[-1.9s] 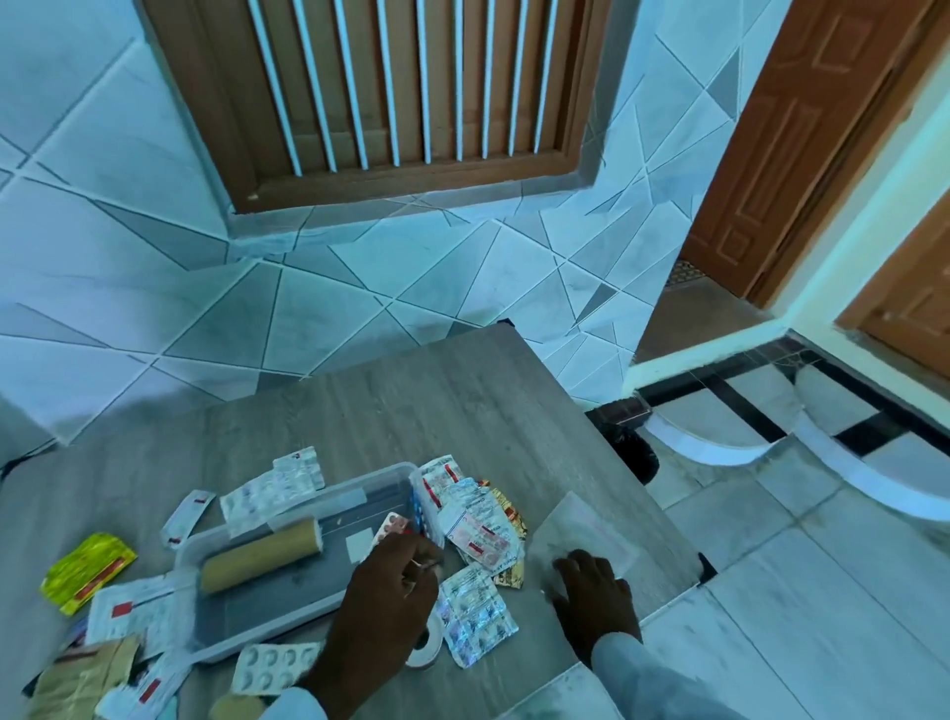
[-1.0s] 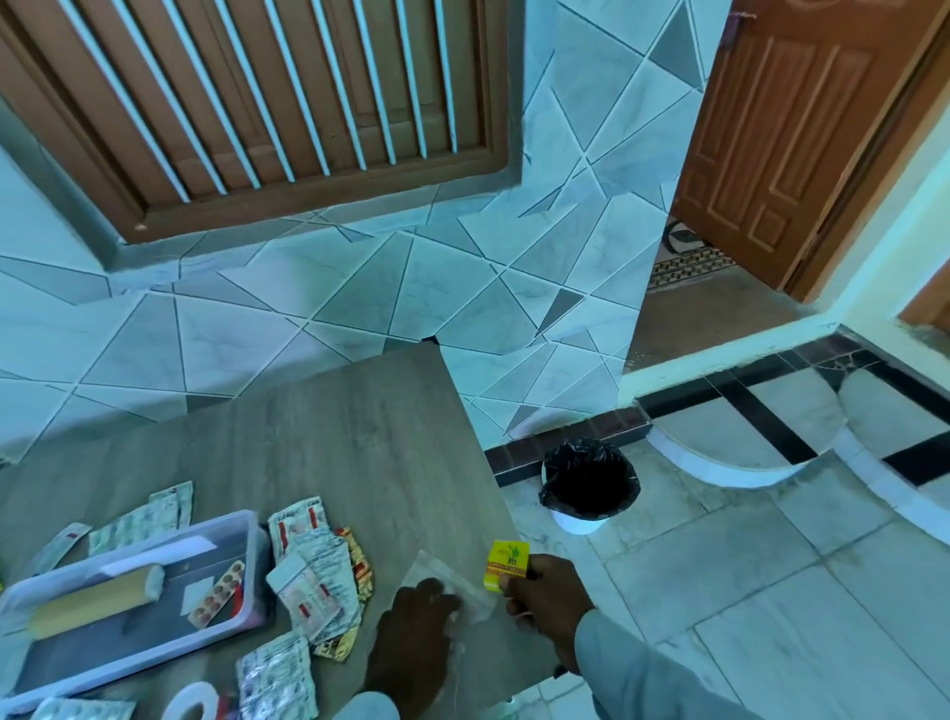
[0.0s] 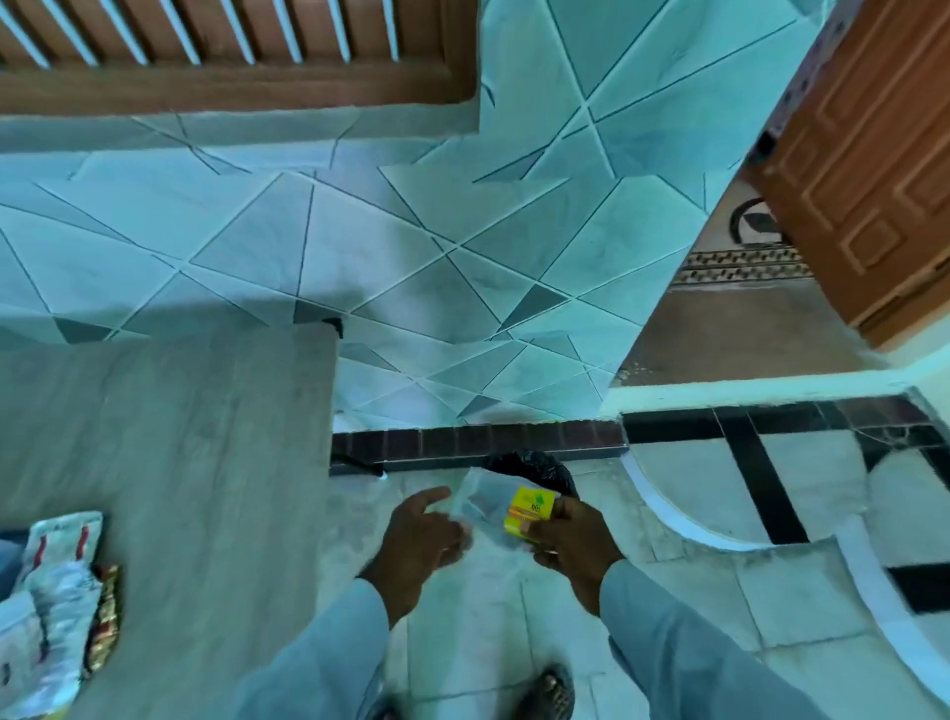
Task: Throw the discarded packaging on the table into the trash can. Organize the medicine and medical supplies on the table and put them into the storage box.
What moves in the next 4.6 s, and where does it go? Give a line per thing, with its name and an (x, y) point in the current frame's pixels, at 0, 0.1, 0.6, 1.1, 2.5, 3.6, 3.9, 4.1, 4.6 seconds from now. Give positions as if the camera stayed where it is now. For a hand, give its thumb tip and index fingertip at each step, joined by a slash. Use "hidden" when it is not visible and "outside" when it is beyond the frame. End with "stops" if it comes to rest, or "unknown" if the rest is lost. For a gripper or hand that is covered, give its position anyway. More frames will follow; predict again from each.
clear plastic bag: (490, 505) (502, 497) (525, 495) (515, 502) hidden hidden hidden hidden hidden
small yellow carton: (530, 511) (541, 493) (554, 481) (532, 487) hidden hidden hidden hidden hidden
left hand: (479, 532)/(458, 498) (483, 520)/(475, 484) (496, 475)/(507, 470) (486, 485)/(491, 481) unknown
right hand: (521, 529)/(521, 519) (531, 507)/(539, 485) (547, 495)/(550, 487) (533, 499)/(534, 494) unknown

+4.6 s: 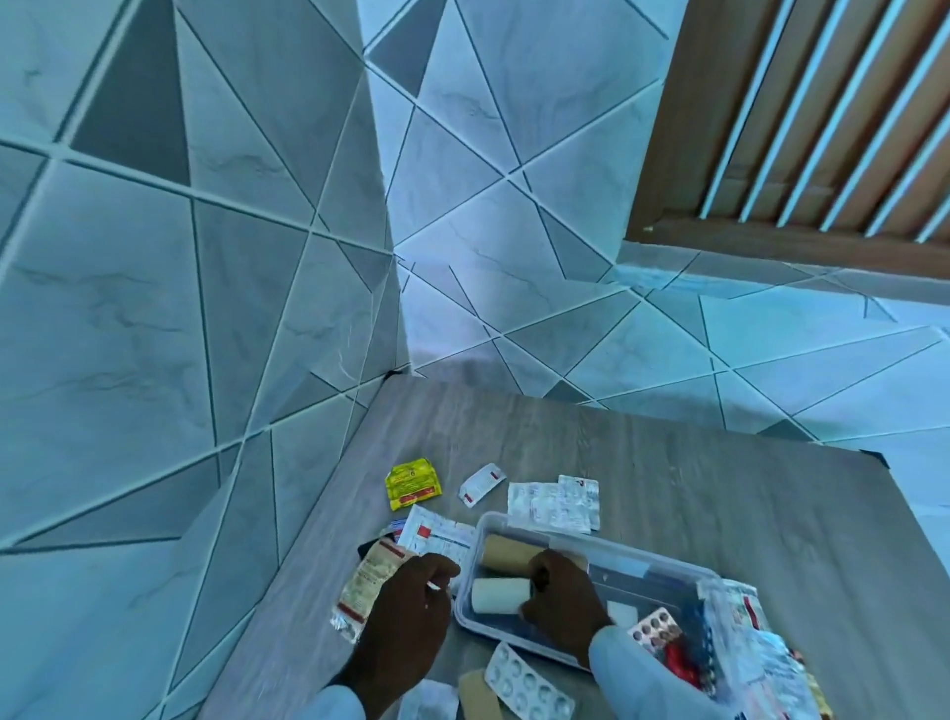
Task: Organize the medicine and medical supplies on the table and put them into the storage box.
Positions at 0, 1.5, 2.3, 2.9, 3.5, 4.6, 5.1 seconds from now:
red and white tape spool: hidden outside (528, 596) (488, 615) (485, 625) (497, 626) (486, 625)
short tan bandage roll: (478, 696) outside (463, 545) (475, 531) (491, 547) (534, 625) (534, 628)
left hand: (440, 588)/(464, 576) outside/(501, 688) (477, 547)/(466, 529) (491, 535)/(476, 511) (511, 557)/(495, 526) (483, 612)/(489, 591) (433, 545)/(438, 537)
right hand: (521, 609)/(528, 583) outside (517, 618)/(520, 553) (497, 620)/(490, 582) (500, 624)/(495, 602) (545, 614)/(555, 623) (551, 599)/(551, 607)

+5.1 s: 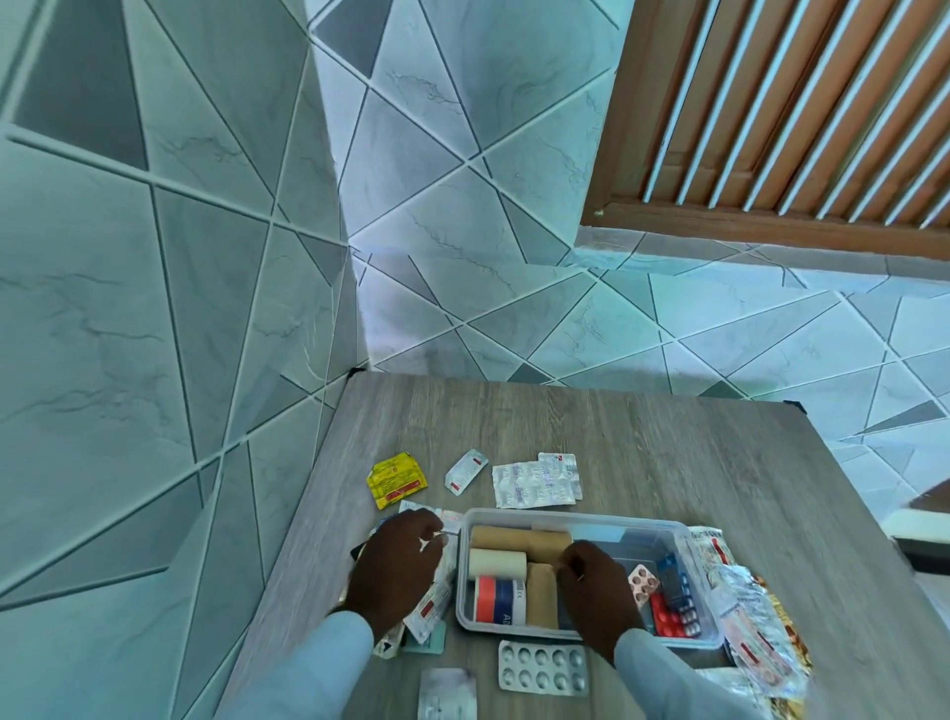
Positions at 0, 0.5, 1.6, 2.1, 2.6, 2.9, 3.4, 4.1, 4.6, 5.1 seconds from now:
white blister pack of round pills: (447, 695) (439, 717) (500, 554) stops
gold foil medicine strips: (378, 581) (378, 581) (392, 580) (370, 542) (592, 562) (613, 577) (588, 587) (607, 582) (607, 582) hidden
white printed medicine strips: (438, 527) (438, 527) (438, 527) (438, 527) (438, 527) (438, 527) (438, 527) (435, 514) (464, 450) (592, 594)
pair of silver blister packs: (536, 481) (536, 481) (536, 481) (536, 481) (536, 481) (536, 481) (536, 481) (527, 481) (582, 429) (653, 558)
left hand: (441, 534)/(444, 525) (392, 608)/(388, 595) (405, 575)/(367, 527) (358, 539)/(374, 518) (539, 527)/(552, 512) (496, 493)/(512, 490) (421, 494)/(433, 483) (432, 529)/(430, 502) (448, 450)/(452, 423) (570, 547)/(590, 533)
right hand: (559, 567)/(560, 574) outside/(435, 700) (523, 524)/(521, 517) (496, 507)/(493, 501) (616, 573)/(617, 572) (647, 579)/(658, 588) (612, 574)/(610, 563) (545, 497)/(548, 438) (596, 436)/(598, 433) (679, 561)/(670, 540)

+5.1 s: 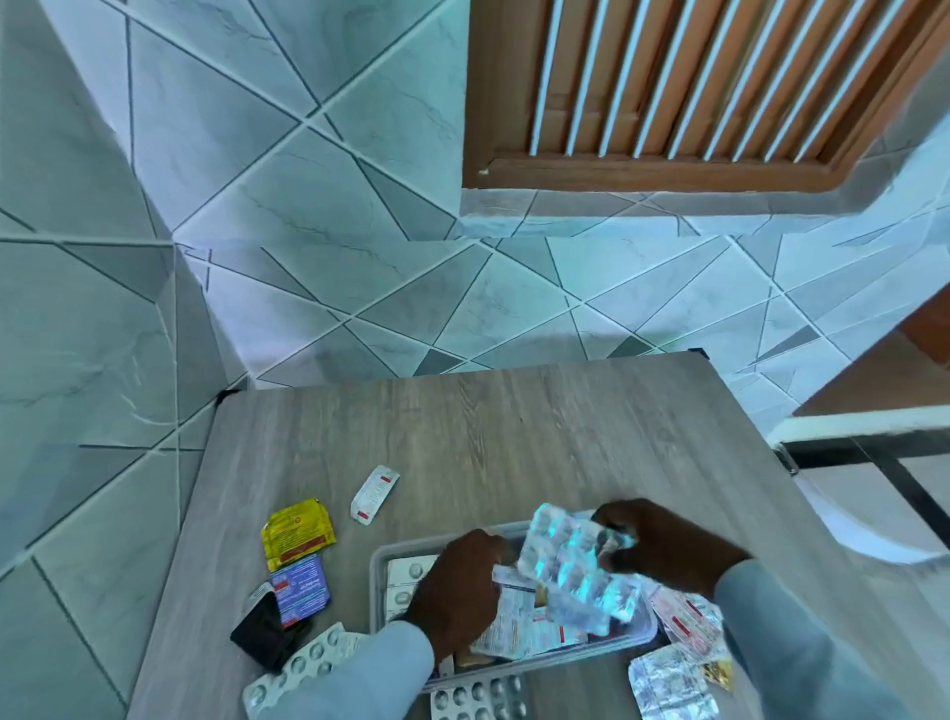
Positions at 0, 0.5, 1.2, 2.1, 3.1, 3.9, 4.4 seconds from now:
white printed medicine strips: (520, 621) (489, 615) stops
pair of silver blister packs: (577, 566) (528, 583) (538, 580) stops
yellow sachet: (297, 533) (297, 533) (297, 533) (270, 504) (523, 606) (522, 626) (522, 626)
purple medicine strip: (300, 589) (300, 589) (300, 589) (280, 555) (343, 537) (352, 519) (352, 527)
small white strip with red mark: (374, 494) (374, 494) (374, 494) (395, 459) (565, 623) (584, 624) (584, 624)
stack of assorted foil strips: (690, 618) (690, 618) (690, 618) (690, 618) (690, 618) (666, 570) (654, 554)
left hand: (491, 573)/(511, 550) (392, 536)/(401, 526) (305, 598)/(291, 498) (278, 541)/(262, 537) (499, 599)/(485, 592) (370, 534)/(334, 507) (366, 541)/(334, 513)
right hand: (603, 568)/(592, 546) (539, 599)/(529, 547) (414, 484)/(402, 459) (410, 461)/(408, 470) (568, 602)/(556, 579) (639, 583)/(693, 538) (642, 560)/(662, 535)

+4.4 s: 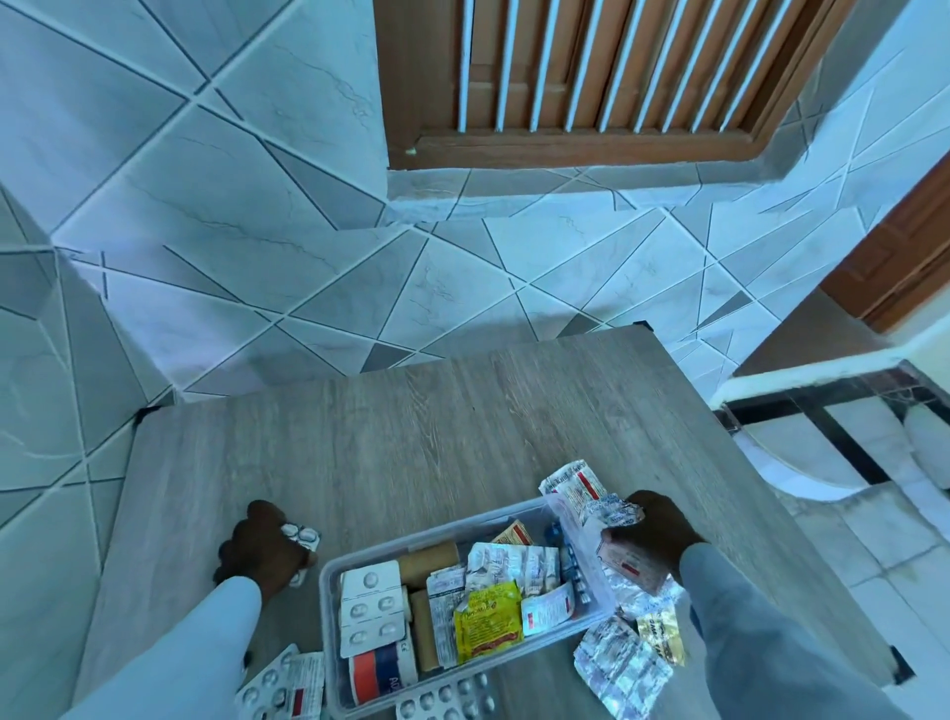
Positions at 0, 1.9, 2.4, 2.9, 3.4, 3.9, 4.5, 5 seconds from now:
stack of assorted foil strips: (612, 531) (547, 576) stops
large silver blister pack: (622, 668) (622, 668) (608, 669) (645, 612) (497, 568) (524, 552) stops
black square packet: (206, 675) (206, 675) (206, 675) (206, 675) (219, 671) (213, 669) (368, 570) (369, 595)
small white strip with red mark: (180, 654) (180, 654) hidden hidden hidden (236, 666) (246, 564) (246, 564)
left hand: (318, 555)/(280, 530) (474, 593)/(476, 567) (615, 592)/(583, 588) (418, 648)/(392, 631) outside/(199, 634) (224, 689)/(196, 659) (353, 585)/(345, 581) outside/(260, 697)
right hand: (600, 539)/(619, 512) (623, 576)/(622, 556) (610, 694)/(645, 594) (652, 619)/(665, 615) (509, 572)/(516, 561) (350, 610)/(352, 579) (375, 592)/(370, 584) (343, 611)/(341, 579)

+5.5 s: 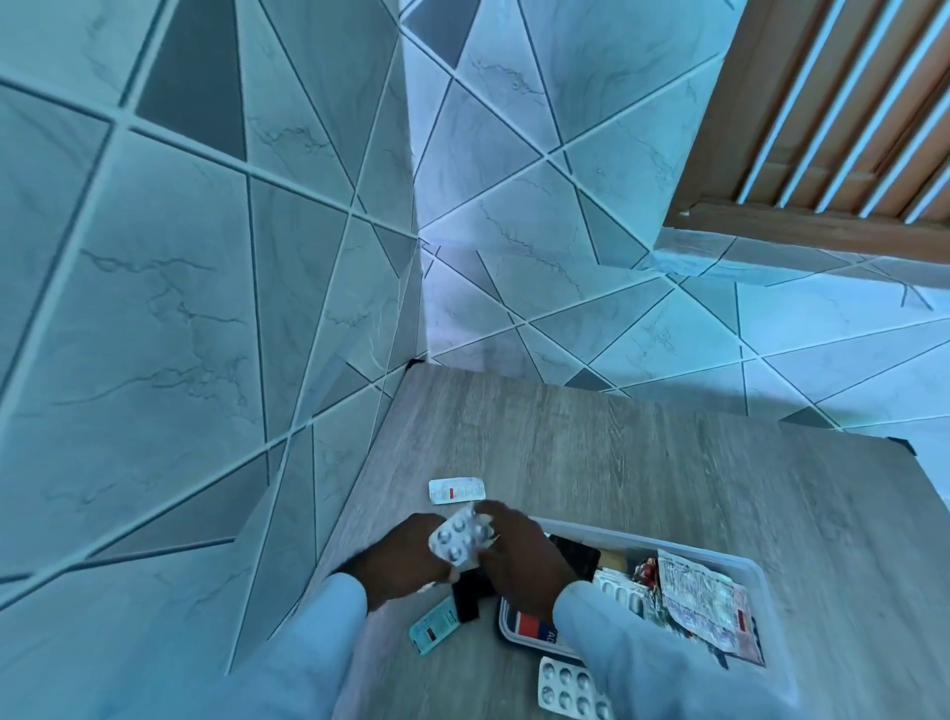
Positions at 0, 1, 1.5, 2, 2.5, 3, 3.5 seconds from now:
long white blister pack: (462, 536) (567, 539) stops
dark blister pack with white back: (472, 592) (479, 592) (481, 606) (497, 550) (576, 577) (592, 583) (605, 571)
teal medicine strip: (435, 625) (434, 650) (485, 675) (483, 624) (555, 579) (540, 591) (550, 582)
silver ten-pill blister pack: (573, 690) (554, 685) (568, 684) (575, 706) (625, 596) (612, 617) (612, 617)
left hand: (454, 577)/(449, 564) (460, 599)/(468, 600) (473, 653)/(499, 634) (485, 597)/(527, 580) (549, 581)/(603, 559) (547, 561)/(562, 538) (456, 509)/(468, 472)
right hand: (479, 546)/(472, 511) outside/(572, 708) outside outside (674, 621)/(654, 593) (598, 621)/(603, 594) (632, 565)/(627, 546)

